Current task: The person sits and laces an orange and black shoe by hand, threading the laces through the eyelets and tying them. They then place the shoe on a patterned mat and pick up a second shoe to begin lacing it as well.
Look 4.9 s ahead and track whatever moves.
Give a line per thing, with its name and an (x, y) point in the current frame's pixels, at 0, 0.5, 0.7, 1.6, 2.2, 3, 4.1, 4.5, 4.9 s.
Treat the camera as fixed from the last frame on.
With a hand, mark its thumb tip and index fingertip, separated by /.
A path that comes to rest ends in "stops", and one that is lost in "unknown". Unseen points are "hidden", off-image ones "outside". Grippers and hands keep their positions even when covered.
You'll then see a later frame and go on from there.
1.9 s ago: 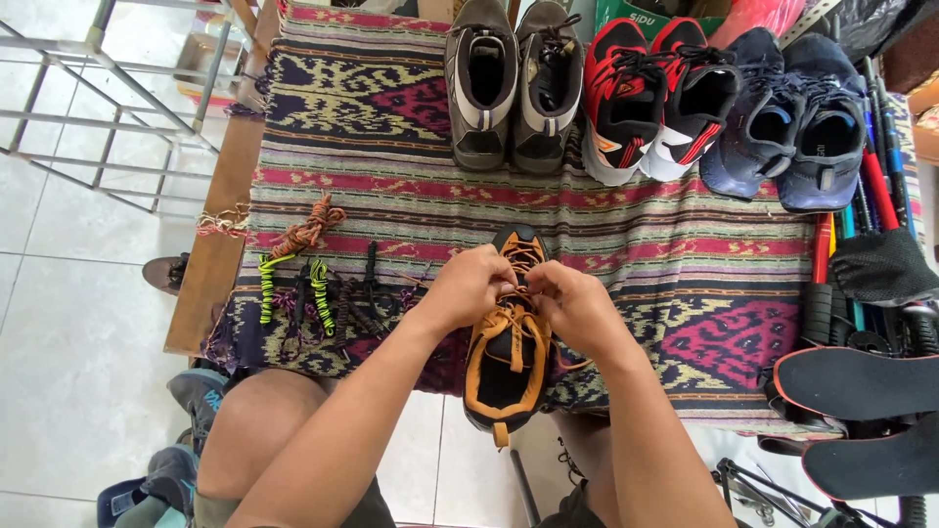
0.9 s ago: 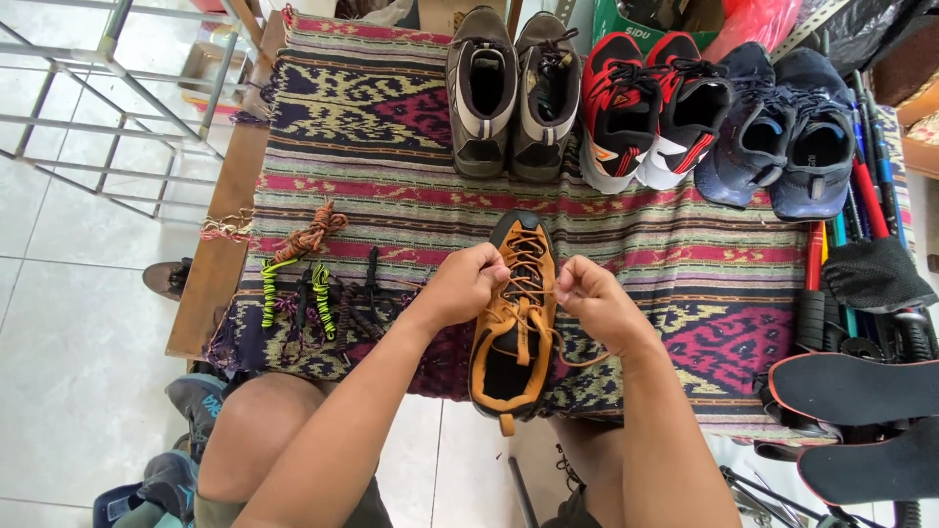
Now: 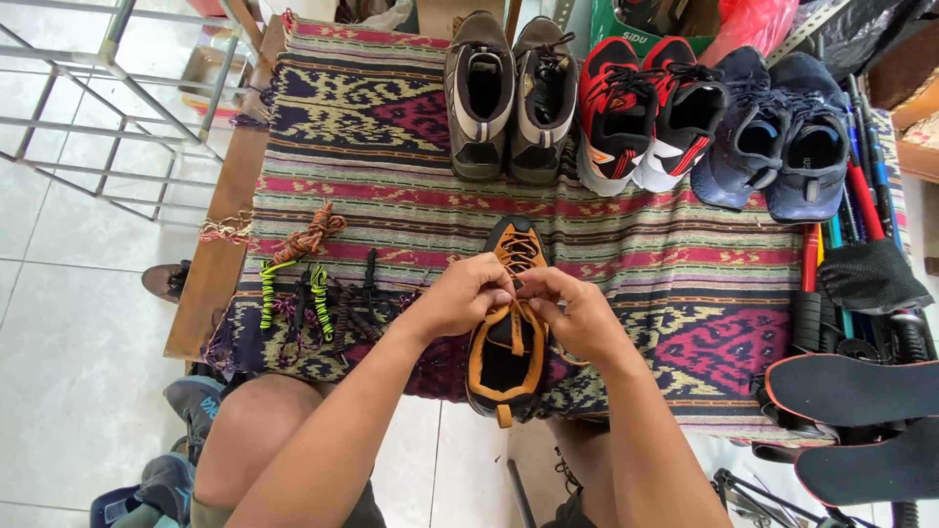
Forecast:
orange and black laced shoe: (509, 321) (510, 318) (509, 318) (505, 319) (506, 319) (497, 327) (498, 331) (493, 344) (500, 322)
left hand: (512, 294)/(510, 299) (480, 282)/(478, 291) (503, 282)/(506, 286) (481, 299)/(480, 274) (491, 320)/(487, 312) (533, 307)/(535, 316) (529, 317)/(514, 317) (525, 304)/(522, 316) (461, 282)/(448, 309)
right hand: (534, 302)/(520, 276) (569, 308)/(566, 293) (554, 296)/(565, 274) (561, 317)/(550, 298) (546, 334)/(541, 316) (534, 289)/(531, 304) (533, 310)/(531, 308) (515, 319)/(515, 298) (599, 354)/(619, 335)

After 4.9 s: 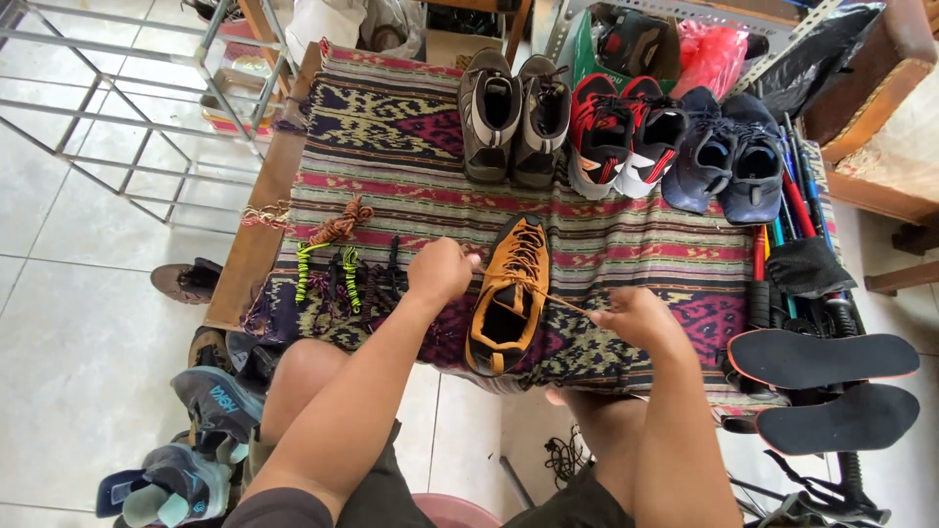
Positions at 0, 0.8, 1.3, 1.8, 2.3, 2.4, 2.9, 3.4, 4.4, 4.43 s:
left hand: (475, 261)/(464, 283) (502, 280)/(504, 279) (493, 277)/(498, 283) (528, 264)/(534, 270) (540, 273)/(539, 293) (538, 275)/(537, 286) (536, 266)/(542, 276) (497, 271)/(488, 282) (499, 266)/(494, 272) (497, 266)/(487, 276)
right hand: (591, 319)/(606, 307) (554, 282)/(545, 285) (556, 288)/(555, 293) (552, 292)/(550, 301) (537, 293)/(538, 278) (537, 285)/(539, 280) (542, 279)/(541, 274) (573, 300)/(577, 304) (557, 241)/(556, 255) (558, 241)/(557, 255)

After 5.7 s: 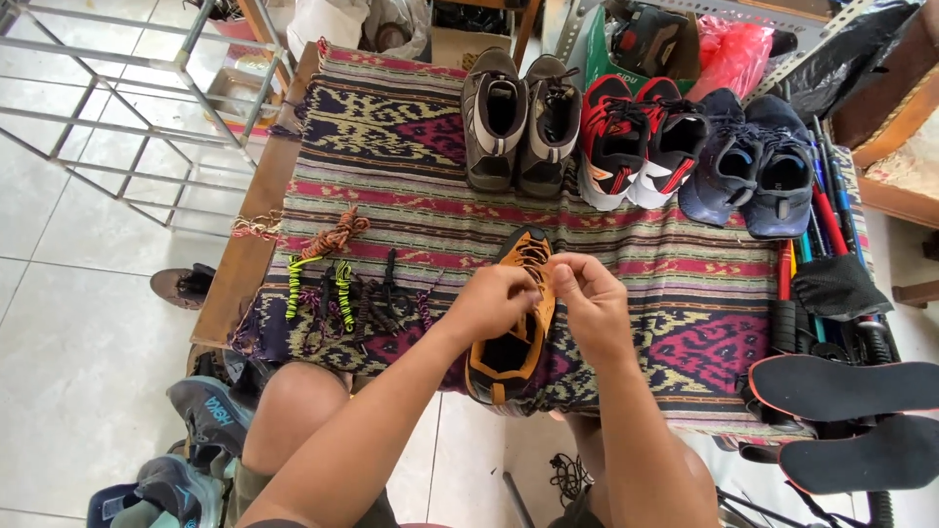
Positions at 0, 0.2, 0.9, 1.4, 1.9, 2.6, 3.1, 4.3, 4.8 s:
orange and black laced shoe: (511, 321) (512, 315) (511, 315) (512, 316) (512, 316) (516, 315) (480, 306) (434, 116) (434, 116)
left hand: (536, 294)/(540, 296) (527, 279)/(524, 280) (535, 291)/(534, 287) (523, 287)/(528, 287) (525, 290)/(531, 305) (519, 305)/(503, 280) (436, 289)/(456, 276) (199, 378)/(208, 362) outside
right hand: (556, 262)/(548, 267) (506, 319)/(510, 304) (565, 266)/(546, 278) (526, 298)/(526, 296) (523, 311)/(535, 302) (566, 327)/(564, 333) (568, 299)/(584, 280) (538, 287)/(547, 273) (500, 336)/(499, 312)

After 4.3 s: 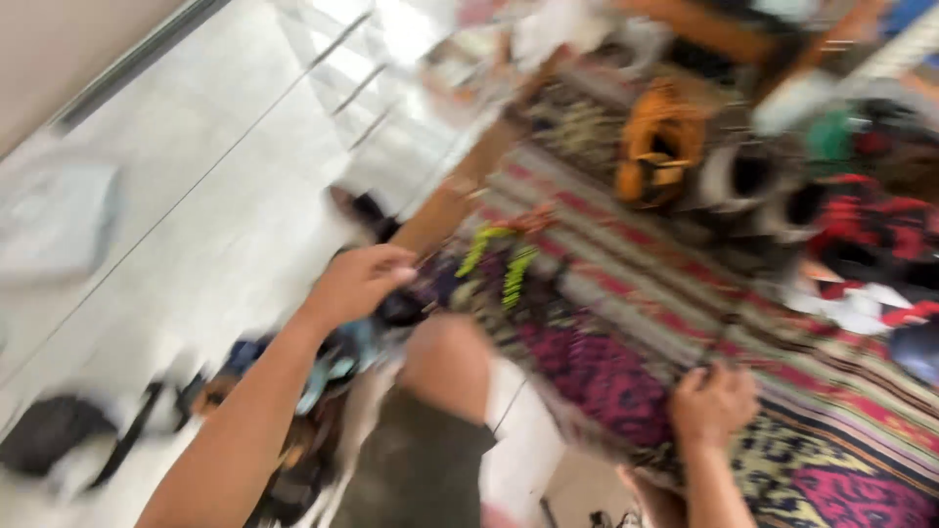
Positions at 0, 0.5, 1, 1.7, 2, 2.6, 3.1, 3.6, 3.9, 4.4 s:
orange and black unlaced shoe: hidden (220, 363) (245, 372) (148, 352) (261, 227) (688, 381) (706, 385) (707, 384) (682, 372) (708, 390)
black insole with yellow underside: hidden (260, 390) (284, 398) (182, 390) (271, 322) (677, 436) (707, 427) (685, 429) (708, 439) (596, 348)
left hand: (410, 273)/(415, 262) (221, 396)/(222, 374) (260, 394)/(244, 407) (115, 388)/(121, 395) (200, 279)/(190, 289) (645, 367)/(627, 373) (694, 466)/(718, 411) (682, 444)/(680, 442) (703, 454)/(710, 456) (632, 223)/(657, 254)
right hand: (701, 371)/(719, 363) (636, 390)/(650, 369) (586, 451)/(596, 451) (625, 435)/(642, 413) (619, 441)/(636, 414) (707, 414)/(735, 380) (784, 360)/(777, 368) (724, 375)/(726, 391) (685, 402)/(695, 386) (838, 439)/(817, 422)

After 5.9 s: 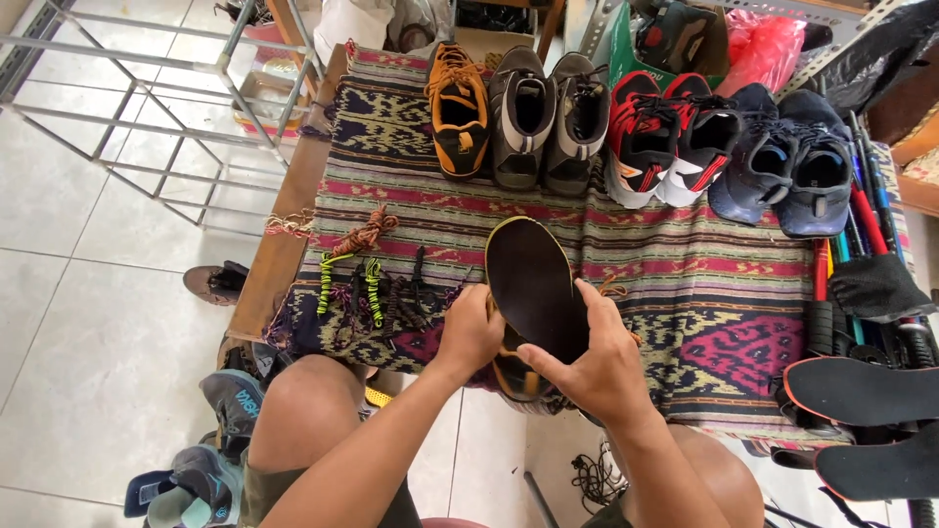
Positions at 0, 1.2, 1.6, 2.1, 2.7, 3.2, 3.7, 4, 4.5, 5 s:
orange and black unlaced shoe: (519, 359) (537, 319) (532, 309) (530, 310) (530, 305) (526, 307) (521, 308) (522, 305) (525, 314) (535, 315)
black insole with yellow underside: (536, 293) (576, 350) (620, 382) (550, 323) hidden hidden hidden hidden (560, 346) (556, 329)
left hand: (502, 309)/(496, 309) (527, 301)/(529, 300) (529, 303)/(528, 301) (527, 305)/(524, 299) (528, 305)/(525, 301) (524, 302)/(520, 298) (520, 298)/(514, 297) (529, 308)/(524, 306) (524, 295)/(511, 290) (568, 385)/(546, 384)
right hand: (524, 348)/(580, 276) (572, 362)/(587, 346) (556, 324)/(565, 326) (552, 350)/(564, 323) (535, 335)/(548, 313) (533, 318)/(546, 316) (538, 310)/(539, 310) (562, 301)/(561, 304) (564, 353)/(560, 325) (571, 363)/(583, 360)

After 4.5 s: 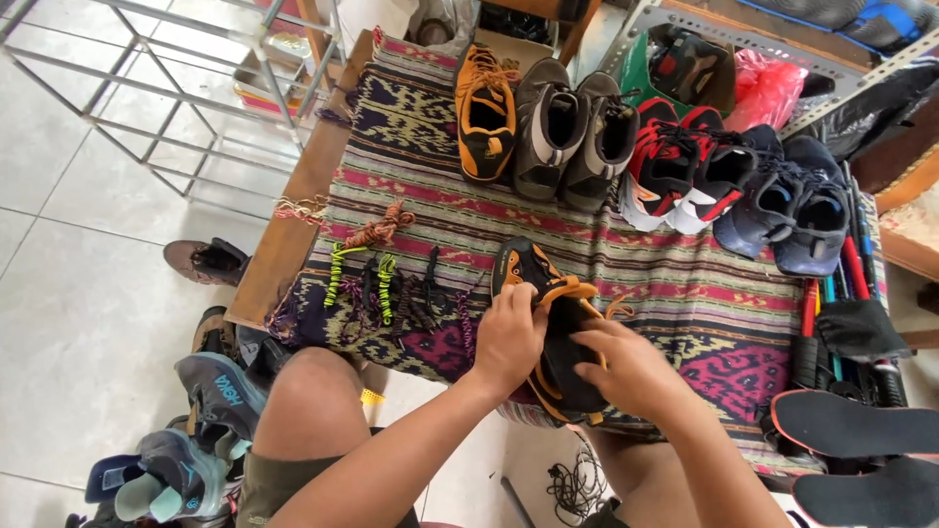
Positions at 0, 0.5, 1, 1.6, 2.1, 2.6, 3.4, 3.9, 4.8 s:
orange and black unlaced shoe: (547, 326) (550, 327) (543, 322) (543, 327) (540, 326) (531, 328) (558, 324) (563, 323) (577, 320)
black insole with yellow underside: (572, 359) (570, 342) (564, 334) (563, 346) (562, 348) (555, 356) hidden hidden hidden
left hand: (545, 306)/(532, 300) (583, 400)/(559, 396) (571, 387)/(571, 380) (570, 396)/(570, 388) (582, 427)/(574, 401) (556, 427)/(561, 420) (569, 433)/(570, 433) (570, 439)/(569, 434) (553, 429)/(557, 422)
right hand: (577, 367)/(573, 339) (579, 377)/(590, 375) (581, 362)/(583, 359) (573, 348)/(591, 376) (587, 376)/(585, 377) (577, 366)/(580, 369) (543, 353)/(534, 334) (554, 348)/(544, 337) (570, 362)/(571, 365)

